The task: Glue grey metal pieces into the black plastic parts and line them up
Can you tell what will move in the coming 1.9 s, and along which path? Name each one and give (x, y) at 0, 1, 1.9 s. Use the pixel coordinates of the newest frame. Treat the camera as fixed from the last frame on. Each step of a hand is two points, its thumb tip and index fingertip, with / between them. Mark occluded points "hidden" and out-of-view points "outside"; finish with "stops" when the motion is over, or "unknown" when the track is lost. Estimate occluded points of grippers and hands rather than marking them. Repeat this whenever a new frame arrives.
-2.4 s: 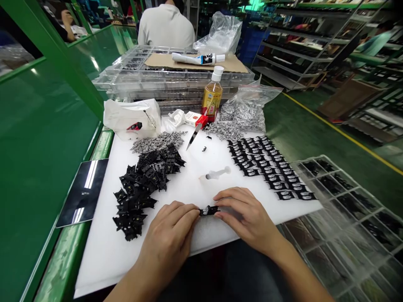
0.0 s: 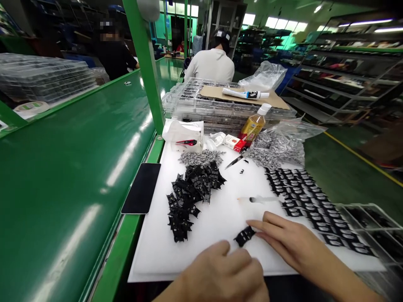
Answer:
black plastic part: (245, 236) (251, 241) (252, 239)
clear glue syringe: (259, 200) (295, 231) (297, 232)
left hand: (265, 284)/(252, 274) (254, 254)/(248, 234) (253, 249)/(250, 232)
right hand: (265, 233)/(250, 226) (302, 236)/(296, 238) (319, 218)/(305, 243)

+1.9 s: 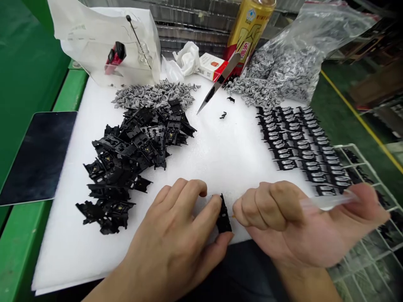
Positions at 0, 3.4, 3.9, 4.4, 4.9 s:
clear glue syringe: (296, 207) hidden (316, 219) (299, 215) (297, 219)

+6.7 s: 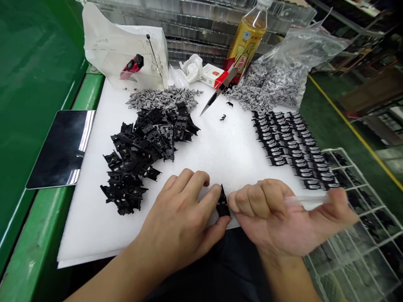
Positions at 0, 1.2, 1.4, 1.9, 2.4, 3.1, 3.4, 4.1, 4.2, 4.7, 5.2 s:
clear glue syringe: (286, 201) (288, 208) (288, 208) (293, 201) (213, 148) stops
small grey metal piece: hidden hidden hidden hidden hidden hidden (220, 89) (233, 187) (233, 187) (232, 188) (222, 203)
left hand: (225, 215)/(219, 197) (227, 215)/(219, 196) (227, 215)/(219, 196) (225, 216)/(218, 196) (214, 216)/(216, 193) (219, 217)/(207, 199) (220, 218)/(207, 200) (218, 217)/(218, 196) stops
right hand: (355, 190)/(287, 216) (358, 199)/(288, 222) (354, 197)/(289, 221) (401, 191)/(307, 218) (288, 85)/(214, 112) (193, 96)/(194, 87) (217, 94)/(217, 91) (252, 187)/(240, 182) (246, 186)/(240, 183) (243, 188)/(234, 190) (232, 200)/(224, 206)

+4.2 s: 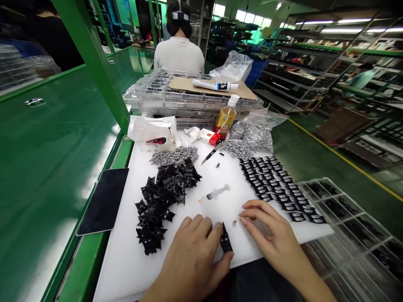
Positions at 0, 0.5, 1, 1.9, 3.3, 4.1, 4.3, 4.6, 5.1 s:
small grey metal piece: (234, 223) (234, 224) (228, 238) (227, 239) (227, 239) (227, 240) (227, 240) (227, 240) (226, 235)
small grey metal piece: hidden hidden hidden hidden (236, 216) (224, 237) (224, 236) (225, 234) (225, 230)
left hand: (226, 251)/(224, 231) (228, 252)/(225, 232) (227, 251)/(225, 233) (226, 251)/(224, 234) (229, 253)/(224, 231) (225, 248)/(225, 234) (226, 251)/(225, 235) (226, 253)/(229, 232) (218, 240)/(223, 244)
right hand: (244, 222)/(239, 220) (242, 224)/(235, 226) (235, 235)/(229, 241) (252, 190)/(250, 193) (240, 214)/(236, 218) (232, 239)/(224, 245) (232, 241)/(222, 244) (243, 233)/(235, 228) (242, 236)/(229, 226)

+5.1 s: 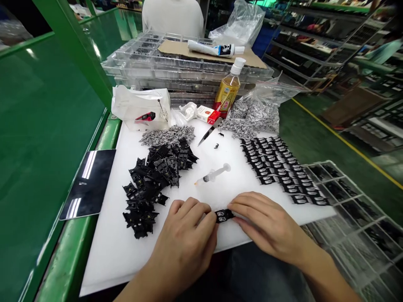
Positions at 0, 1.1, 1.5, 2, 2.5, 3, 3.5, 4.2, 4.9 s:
black plastic part: (224, 216) (220, 215) (219, 214) (221, 213) (224, 212) (240, 205) (272, 186) stops
small grey metal piece: (221, 214) (219, 213) (220, 212) (220, 212) (222, 211) (240, 203) hidden hidden hidden
left hand: (213, 224)/(218, 227) (215, 222)/(222, 222) (216, 224)/(224, 223) (217, 224)/(223, 223) (209, 221)/(220, 216) (217, 225)/(223, 216) (216, 222)/(224, 219) (220, 264)/(207, 275) (216, 231)/(216, 220)
right hand: (239, 219)/(226, 209) (238, 222)/(225, 212) (241, 228)/(226, 218) (239, 225)/(225, 217) (241, 216)/(230, 209) (258, 208)/(249, 202) (286, 187)/(276, 183) (162, 211)/(162, 204) (205, 185)/(208, 170)

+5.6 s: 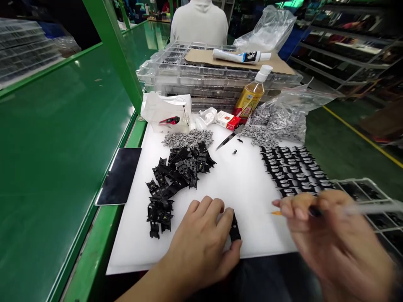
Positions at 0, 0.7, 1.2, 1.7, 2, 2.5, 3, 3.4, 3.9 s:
clear glue syringe: (334, 211) (293, 222) (292, 226) (294, 227) (294, 227) (294, 229) (295, 236) (294, 236) (284, 238)
right hand: (325, 206)/(322, 211) (337, 214)/(291, 234) (339, 217)/(291, 236) (343, 221)/(292, 238) (343, 223)/(293, 238) (345, 226)/(294, 241) (356, 238)/(297, 248) (363, 243)/(296, 247) (347, 247)/(286, 249)

